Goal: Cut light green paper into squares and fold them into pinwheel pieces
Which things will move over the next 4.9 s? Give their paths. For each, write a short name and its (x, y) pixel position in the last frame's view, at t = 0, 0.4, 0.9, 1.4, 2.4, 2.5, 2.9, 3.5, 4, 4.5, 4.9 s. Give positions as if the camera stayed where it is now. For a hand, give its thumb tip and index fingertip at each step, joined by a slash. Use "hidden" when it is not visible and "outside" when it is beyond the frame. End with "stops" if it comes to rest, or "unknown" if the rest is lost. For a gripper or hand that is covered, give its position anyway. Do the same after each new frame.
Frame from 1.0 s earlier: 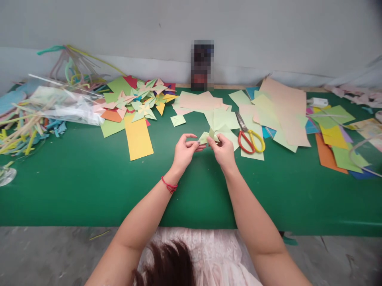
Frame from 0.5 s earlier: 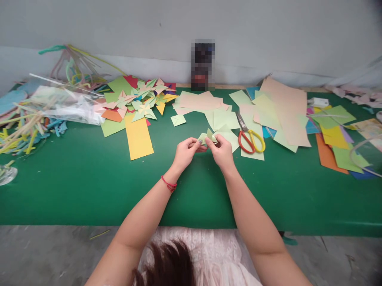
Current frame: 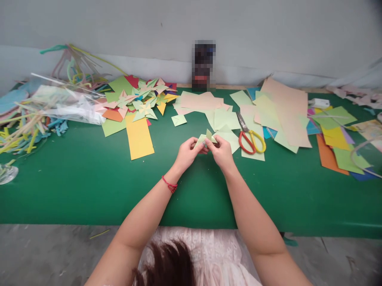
folded light green paper pinwheel piece: (207, 139) (207, 138) (207, 139) (208, 139) (210, 139) (210, 139) (208, 139) (208, 140) (208, 141) (204, 143) (203, 149)
left hand: (206, 143)/(204, 144) (205, 142)/(203, 147) (207, 144)/(203, 148) (207, 143)/(205, 148) (203, 139)/(206, 152) (203, 139)/(209, 151) (208, 142)/(205, 150) (207, 143)/(204, 153) (202, 137)/(201, 152) (196, 135)/(194, 149) (196, 135)/(194, 148)
right hand: (205, 140)/(213, 146) (205, 139)/(211, 145) (206, 140)/(208, 145) (207, 139)/(209, 145) (212, 136)/(213, 140) (211, 136)/(212, 141) (207, 138)/(210, 144) (208, 138)/(212, 144) (208, 137)/(213, 145) (206, 141)/(210, 148) (205, 148)/(210, 155)

